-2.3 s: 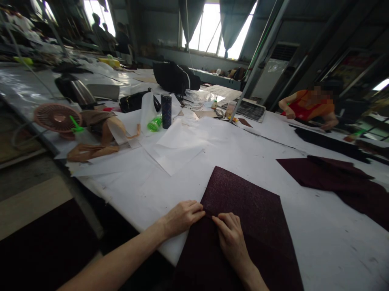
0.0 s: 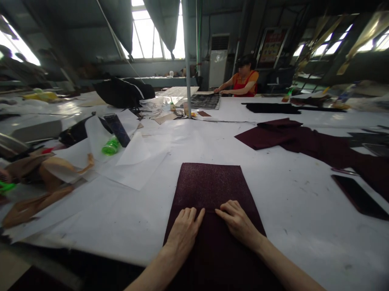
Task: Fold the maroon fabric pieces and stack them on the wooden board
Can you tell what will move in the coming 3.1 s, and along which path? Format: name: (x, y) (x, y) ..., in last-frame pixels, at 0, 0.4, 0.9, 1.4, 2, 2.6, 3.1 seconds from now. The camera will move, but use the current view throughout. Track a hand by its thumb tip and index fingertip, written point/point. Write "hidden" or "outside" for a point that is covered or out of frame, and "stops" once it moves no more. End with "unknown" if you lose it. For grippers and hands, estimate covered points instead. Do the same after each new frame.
maroon fabric piece: (213, 252) (217, 250) (223, 252) (227, 252) (227, 249) (226, 255) (207, 258)
left hand: (191, 223)/(204, 209) (200, 223)/(212, 210) (213, 224)/(225, 212) (226, 225)/(237, 212) (233, 225)/(246, 214) (230, 227)/(239, 215) (169, 228)/(173, 217)
right hand: (223, 215)/(213, 211) (231, 216)/(223, 213) (244, 217)/(234, 214) (253, 218)/(243, 215) (258, 222)/(252, 219) (256, 227)/(243, 216) (247, 222)/(236, 218)

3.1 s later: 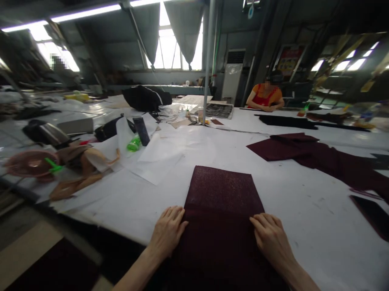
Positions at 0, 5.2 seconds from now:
maroon fabric piece: (218, 252) outside
left hand: (184, 221)/(187, 212) outside
right hand: (256, 225)/(246, 221) (75, 285)/(108, 265)

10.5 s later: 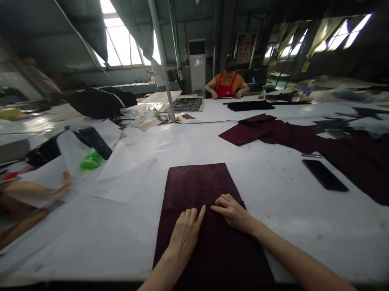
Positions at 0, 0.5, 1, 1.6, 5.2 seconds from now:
maroon fabric piece: (210, 251) (215, 247) (215, 247) (213, 250) outside
left hand: (192, 222)/(203, 206) (206, 220)/(215, 206) (218, 217)/(229, 205) (203, 222)/(211, 208) outside
right hand: (219, 210)/(211, 209) (233, 209)/(223, 208) (242, 210)/(233, 207) (234, 215)/(226, 209) unknown

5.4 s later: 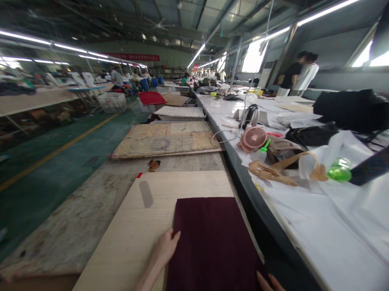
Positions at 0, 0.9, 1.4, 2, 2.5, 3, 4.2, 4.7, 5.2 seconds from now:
maroon fabric piece: (213, 244) (217, 245) outside stops
left hand: (178, 231)/(175, 231) (178, 233)/(175, 239) unknown

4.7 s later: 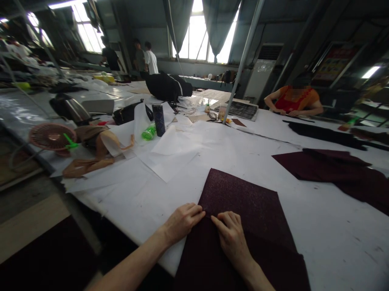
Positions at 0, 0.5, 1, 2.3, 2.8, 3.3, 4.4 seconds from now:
maroon fabric piece: (237, 262) (240, 264) (236, 271) (245, 284) (247, 284) (244, 286) (237, 280)
left hand: (201, 218)/(208, 215) (196, 216)/(203, 211) (205, 227)/(213, 216) (228, 240)/(239, 230) (240, 246)/(253, 234) (256, 254)/(268, 242) (278, 266)/(288, 254)
right hand: (221, 223)/(210, 218) (219, 224)/(209, 218) (226, 227)/(216, 220) (260, 245)/(248, 236) (280, 254)/(266, 244) (293, 262)/(279, 250) (327, 281)/(307, 264)

